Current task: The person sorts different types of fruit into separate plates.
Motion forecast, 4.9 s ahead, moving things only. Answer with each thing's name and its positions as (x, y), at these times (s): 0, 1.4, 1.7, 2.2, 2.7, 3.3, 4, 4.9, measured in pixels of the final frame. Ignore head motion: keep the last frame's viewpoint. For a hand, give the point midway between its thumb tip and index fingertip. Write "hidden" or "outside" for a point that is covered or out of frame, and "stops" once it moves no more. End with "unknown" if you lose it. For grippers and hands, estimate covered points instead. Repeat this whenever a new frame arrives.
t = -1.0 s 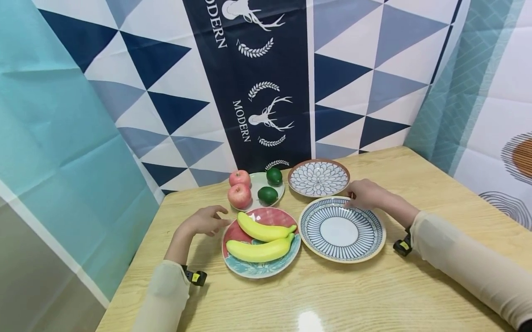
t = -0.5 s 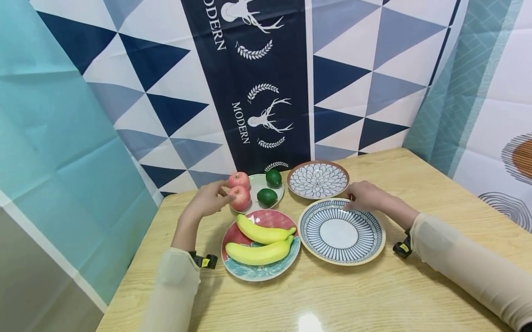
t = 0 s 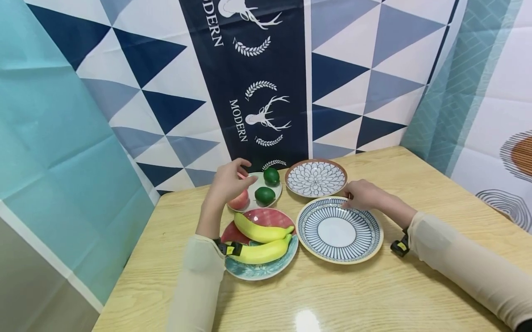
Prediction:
left hand: (262, 172) (283, 194) (282, 197) (281, 199) (281, 199) (281, 200) (281, 200) (284, 196)

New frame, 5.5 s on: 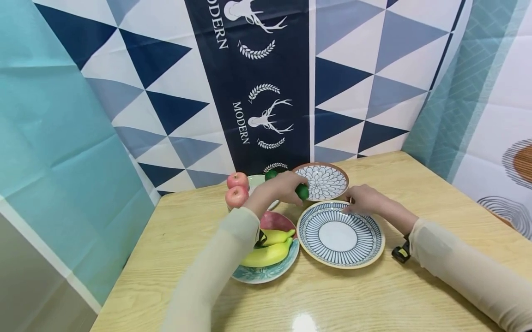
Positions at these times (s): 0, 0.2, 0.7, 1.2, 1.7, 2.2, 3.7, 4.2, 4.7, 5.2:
dark green avocado: (301, 192) (311, 195) (327, 205) (334, 209) (336, 213) (340, 218) (335, 214) stops
left hand: (313, 198) (324, 201) (340, 211) (345, 216) (349, 220) (352, 224) (326, 202) (306, 185) (293, 176) (288, 177)

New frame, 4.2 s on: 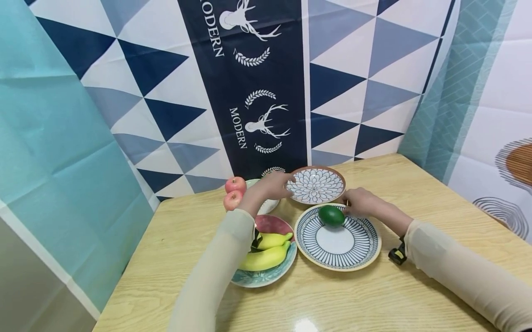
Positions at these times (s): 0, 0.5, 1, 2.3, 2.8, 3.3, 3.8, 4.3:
dark green avocado: (270, 182) (270, 182) (273, 181) (273, 182) (272, 181) (273, 177) (277, 177) (282, 179)
left hand: (302, 188) (290, 179) (285, 180) (285, 182) (283, 182) (285, 179) (288, 178) (294, 181)

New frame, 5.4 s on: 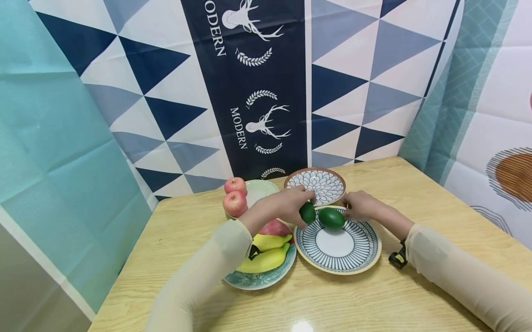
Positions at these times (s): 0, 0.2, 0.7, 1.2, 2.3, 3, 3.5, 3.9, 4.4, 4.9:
dark green avocado: (307, 213) (307, 218) (310, 227) (312, 232) stops
left hand: (319, 216) (320, 222) (323, 231) (325, 237) (325, 222) (307, 204) (298, 197) (293, 192) (277, 190) (260, 189)

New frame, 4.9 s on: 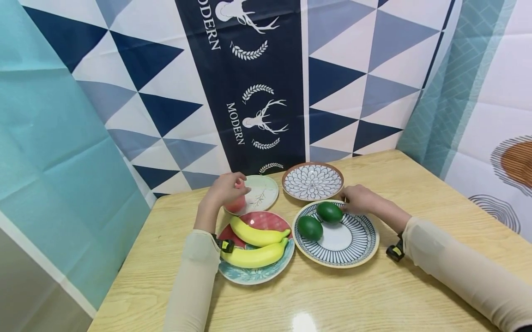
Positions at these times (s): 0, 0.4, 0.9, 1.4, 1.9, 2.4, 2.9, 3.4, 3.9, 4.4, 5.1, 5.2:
left hand: (257, 186) (245, 186) (243, 192) (244, 191) stops
right hand: (351, 209) (350, 209) (350, 208) (350, 209) (350, 208) (350, 208) (350, 208) (351, 206) (360, 173) (352, 161) (346, 169) (345, 170)

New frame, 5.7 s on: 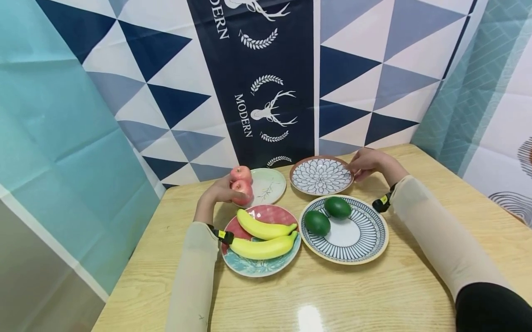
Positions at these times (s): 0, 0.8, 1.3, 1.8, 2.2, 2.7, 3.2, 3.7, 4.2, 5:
red apple: (242, 192) (241, 192) (241, 191) (241, 190) (241, 190) (241, 189) (245, 187) (249, 185) (258, 185) (266, 187)
left hand: (254, 188) (253, 188) (254, 187) (252, 186) (253, 187) (253, 186) (254, 182) (259, 184) (268, 185) (276, 185)

